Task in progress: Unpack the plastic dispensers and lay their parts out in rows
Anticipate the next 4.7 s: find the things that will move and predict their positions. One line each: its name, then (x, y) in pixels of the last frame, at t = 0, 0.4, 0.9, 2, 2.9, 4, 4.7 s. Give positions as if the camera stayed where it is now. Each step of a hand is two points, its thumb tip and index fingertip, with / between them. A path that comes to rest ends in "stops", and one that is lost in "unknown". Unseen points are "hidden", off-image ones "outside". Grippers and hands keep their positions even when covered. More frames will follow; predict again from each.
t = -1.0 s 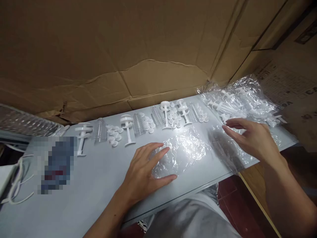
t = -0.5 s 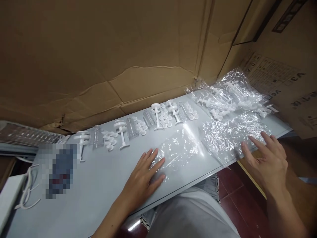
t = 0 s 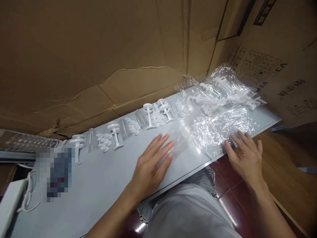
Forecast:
stack of empty clear plastic bags: (224, 128) (231, 129) (251, 146) (248, 130) (232, 121) (226, 119) (226, 119)
clear plastic bag with white nozzles: (199, 99) (199, 99) (199, 99) (201, 94) (186, 144) (170, 156) (170, 156)
clear ribbed dispenser barrel: hidden hidden hidden hidden (187, 143) (169, 159) (169, 159)
white dispenser plunger with lid: hidden hidden hidden hidden (187, 129) (178, 145) (178, 145)
bagged plastic dispenser set: (225, 81) (225, 81) (225, 81) (225, 81) (225, 81) (236, 66) (234, 85)
left hand: (169, 156)/(176, 143) (219, 143)/(212, 126) (231, 159)/(226, 138) (209, 110)/(215, 106) (176, 158)/(184, 161) (183, 116)/(191, 102) (209, 83)/(217, 88)
right hand: (226, 143)/(229, 136) (246, 147)/(241, 150) (239, 149)/(238, 150) (244, 137)/(248, 139) (234, 124)/(244, 130) (239, 80)/(253, 66) (247, 97)/(263, 88)

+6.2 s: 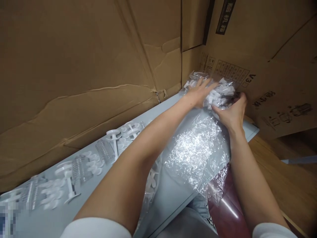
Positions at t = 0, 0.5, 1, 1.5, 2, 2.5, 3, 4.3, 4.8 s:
stack of empty clear plastic bags: (198, 152) (198, 152) (198, 152) (198, 152) (199, 149) (197, 153) (190, 162) (179, 164) (179, 164)
clear plastic bag with white nozzles: (151, 184) (151, 184) (151, 184) (151, 184) (151, 184) (151, 184) (155, 194) (120, 209) (120, 214)
clear ribbed dispenser barrel: (141, 205) (141, 205) (141, 205) (141, 205) (141, 205) (141, 205) (141, 209) (110, 219) (112, 224)
white dispenser plunger with lid: (152, 180) (152, 180) (152, 180) (152, 180) (152, 180) (152, 180) (158, 192) (131, 199) (144, 196)
bagged plastic dispenser set: (215, 91) (213, 88) (244, 60) (222, 91) (212, 100) (164, 116) stops
pile of bagged plastic dispensers: (219, 100) (215, 101) (217, 101) (213, 108) stops
left hand: (204, 106)/(218, 84) (199, 86)/(206, 80) (232, 58)/(240, 56) (205, 99)/(226, 75) (190, 116)/(211, 89) (160, 127)/(168, 102) outside/(117, 222) outside/(71, 235) outside
right hand: (212, 107)/(239, 92) (223, 98)/(230, 91) (222, 100)/(228, 94) (230, 109)/(246, 99) (198, 139)/(204, 129) (191, 142)/(198, 130) (174, 192)/(183, 158) (117, 216)/(123, 193) (128, 209)/(136, 199)

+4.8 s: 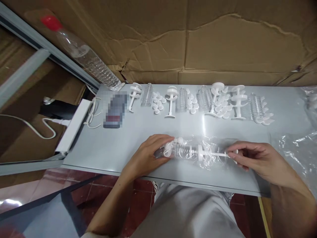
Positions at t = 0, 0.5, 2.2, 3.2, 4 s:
clear plastic bag with white nozzles: (194, 151) (195, 152) (206, 141) stops
clear ribbed dispenser barrel: (187, 153) (193, 153) (238, 154) (201, 169) (209, 158)
white dispenser plunger with lid: (209, 154) (210, 155) (267, 164) (228, 177) (233, 171)
small white nozzle tip: hidden hidden (206, 142) (166, 158) (180, 138)
left hand: (171, 155)/(175, 140) (174, 156)/(179, 142) (178, 157)/(175, 130) (172, 162)/(174, 153) (182, 143)/(181, 145)
right hand: (228, 156)/(224, 153) (210, 163)/(204, 146) (269, 165)/(262, 146) (209, 187)/(204, 162) (219, 173)/(217, 149)

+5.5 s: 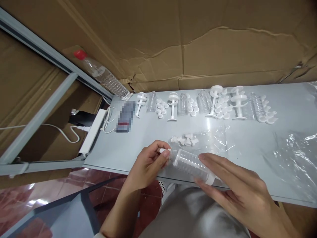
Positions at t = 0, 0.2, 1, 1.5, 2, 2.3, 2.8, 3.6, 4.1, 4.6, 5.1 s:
clear ribbed dispenser barrel: (191, 165) (186, 164) (205, 153) (189, 156) (177, 130) (173, 129) (185, 116) (151, 165) (140, 167) (140, 146) (140, 139)
white dispenser plunger with lid: (211, 178) (202, 177) (223, 164) (211, 167) (179, 153) (172, 147) (172, 141) (133, 132) (132, 133) (134, 130) (132, 132)
small white nozzle tip: (163, 151) (160, 150) (165, 141) (148, 126) stops
left hand: (168, 150)/(168, 155) (165, 146)/(161, 161) (165, 134)/(165, 145) (152, 128)/(149, 126) (170, 158)/(163, 146) (180, 147)/(169, 133) (174, 145)/(172, 137) (138, 135)/(126, 129) (138, 138)/(127, 129) (134, 142)/(128, 134) (132, 143)/(127, 135)
right hand: (207, 180)/(200, 161) (203, 178)/(195, 158) (225, 169)/(215, 150) (197, 173)/(195, 147) (183, 140)/(173, 138) (180, 140)/(172, 133) (184, 117)/(181, 122) (144, 163)/(154, 159) (130, 170)/(146, 149) (132, 146)/(145, 142) (130, 142)/(146, 134)

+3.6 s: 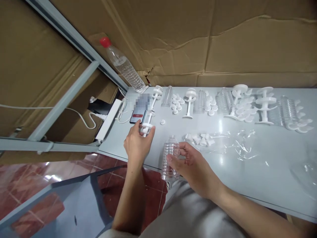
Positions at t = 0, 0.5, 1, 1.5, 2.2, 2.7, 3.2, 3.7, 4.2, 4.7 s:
clear ribbed dispenser barrel: (170, 160) (158, 159) (156, 139) (158, 132) (156, 135) (161, 130) (158, 127) (160, 128) (159, 127) (163, 128)
small white nozzle tip: (162, 122) (162, 122) (162, 122) (162, 122) (162, 122) hidden hidden (161, 114) hidden hidden
left hand: (152, 128)/(140, 121) (151, 131)/(142, 121) (147, 135)/(142, 126) (145, 135)/(141, 127) (154, 151)/(146, 142) (159, 142)/(156, 135) (157, 139)/(153, 135) (159, 140)/(153, 135) (158, 136)/(151, 130) (162, 138)/(152, 130)
right hand: (165, 157)/(171, 154) (148, 161)/(161, 143) (147, 138)/(158, 135) (145, 134)/(160, 128) (156, 141)/(160, 134) unknown

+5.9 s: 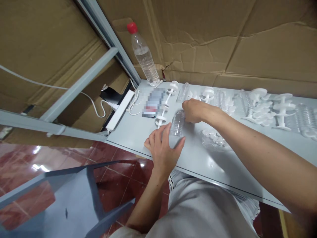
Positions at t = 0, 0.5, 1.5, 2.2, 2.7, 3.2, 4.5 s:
clear plastic bag with white nozzles: (216, 140) (216, 140) (246, 150) (247, 154) (249, 155) (235, 170) (253, 150)
left hand: (181, 136)/(170, 125) (184, 140)/(174, 128) (219, 148)/(220, 146) (219, 141)/(218, 139) (218, 139)/(212, 136) (236, 140)/(236, 134) (238, 150)/(241, 152)

